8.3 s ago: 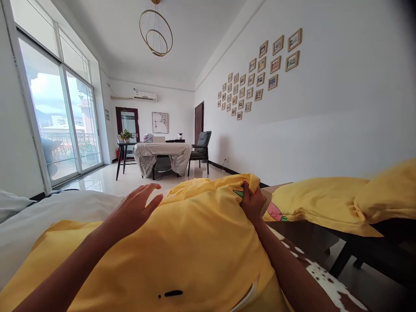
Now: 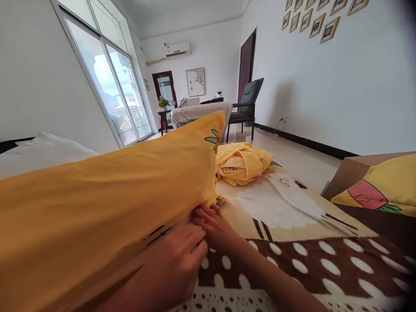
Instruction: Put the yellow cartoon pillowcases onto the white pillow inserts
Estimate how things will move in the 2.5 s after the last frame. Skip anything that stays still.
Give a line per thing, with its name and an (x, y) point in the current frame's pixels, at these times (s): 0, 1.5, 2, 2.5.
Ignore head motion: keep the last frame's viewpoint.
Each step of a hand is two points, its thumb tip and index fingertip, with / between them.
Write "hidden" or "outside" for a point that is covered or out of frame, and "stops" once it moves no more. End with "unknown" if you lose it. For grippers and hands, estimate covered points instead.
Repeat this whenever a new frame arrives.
yellow cartoon pillowcase: (104, 212) (130, 186) stops
left hand: (199, 253)/(202, 252) (209, 209)/(212, 212) unknown
right hand: (197, 227)/(194, 225) (214, 220)/(214, 224) stops

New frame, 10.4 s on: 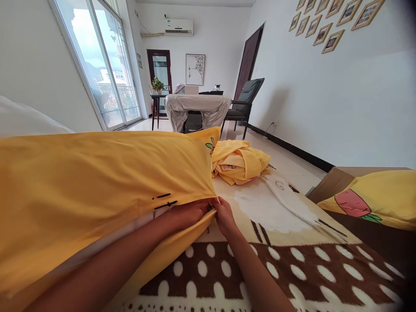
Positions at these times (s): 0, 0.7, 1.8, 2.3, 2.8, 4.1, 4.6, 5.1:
left hand: (207, 209)/(216, 206) (206, 210)/(211, 206) (205, 210)/(209, 205) (205, 214)/(208, 214) unknown

